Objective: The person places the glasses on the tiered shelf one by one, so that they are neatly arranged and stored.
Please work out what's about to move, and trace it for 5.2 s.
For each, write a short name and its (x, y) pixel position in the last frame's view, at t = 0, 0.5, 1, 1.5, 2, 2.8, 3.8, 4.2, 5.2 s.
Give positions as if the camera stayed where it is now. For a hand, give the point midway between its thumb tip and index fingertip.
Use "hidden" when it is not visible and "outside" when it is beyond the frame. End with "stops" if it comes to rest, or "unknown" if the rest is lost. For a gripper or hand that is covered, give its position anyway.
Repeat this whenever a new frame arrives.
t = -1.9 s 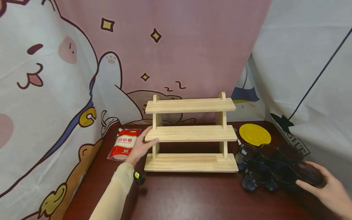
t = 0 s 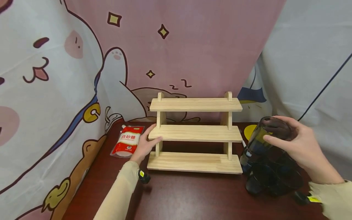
dark translucent glass tumbler: (269, 135) (230, 125) (204, 109) (191, 98) (185, 94) (182, 92) stops
right hand: (271, 127) (231, 116) (206, 99) (191, 89) (187, 83) (191, 84) (239, 114) (261, 130) (294, 164)

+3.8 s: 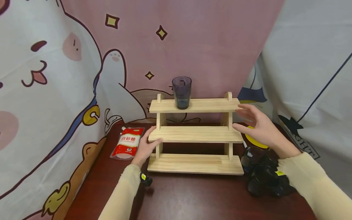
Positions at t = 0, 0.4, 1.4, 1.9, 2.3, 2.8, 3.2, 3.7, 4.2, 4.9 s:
dark translucent glass tumbler: (286, 183) (286, 183) (286, 183) (286, 183) (289, 183) (288, 183) (290, 184) (298, 188) (296, 171) (293, 142)
right hand: (240, 115) (261, 130) (296, 165) (298, 175) (291, 181) (287, 180) (288, 181) (294, 182) unknown

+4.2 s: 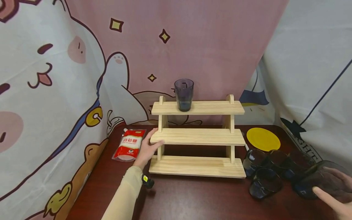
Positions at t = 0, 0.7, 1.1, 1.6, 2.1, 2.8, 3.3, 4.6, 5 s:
dark translucent glass tumbler: (299, 174) (295, 145) (263, 125) (232, 108) (217, 98) (212, 94) stops

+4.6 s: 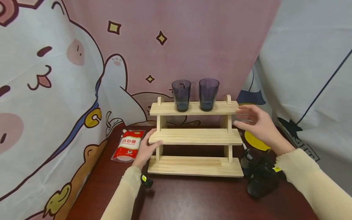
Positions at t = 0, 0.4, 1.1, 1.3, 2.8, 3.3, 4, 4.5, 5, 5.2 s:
dark translucent glass tumbler: (262, 183) (262, 183) (262, 183) (262, 183) (263, 183) (263, 183) (260, 183) (251, 171) (230, 155) (222, 149)
right hand: (241, 114) (253, 127) (278, 157) (282, 166) (269, 183) (264, 181) (260, 178) (250, 166) (231, 150) (223, 145)

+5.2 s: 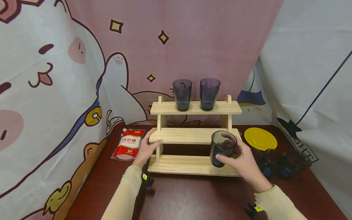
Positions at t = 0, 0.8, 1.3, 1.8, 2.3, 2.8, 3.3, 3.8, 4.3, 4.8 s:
dark translucent glass tumbler: (222, 148) (198, 128) (189, 126) (184, 125) stops
right hand: (223, 144) (199, 124) (190, 123) (185, 121) (185, 121) (194, 125) (209, 132) (232, 139) (266, 142) (304, 147)

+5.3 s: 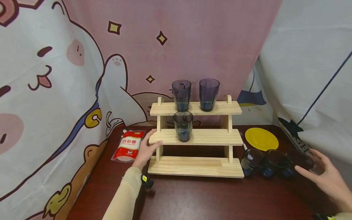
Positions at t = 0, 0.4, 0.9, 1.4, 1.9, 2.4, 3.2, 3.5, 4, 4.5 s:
dark translucent glass tumbler: (296, 164) (297, 164) (297, 163) (298, 165) (306, 166) (314, 161) (294, 139) (277, 136) (247, 131) (225, 129)
right hand: (311, 157) (303, 157) (300, 156) (304, 157) (314, 158) (319, 152) (301, 131) (284, 127) (251, 124) (230, 122)

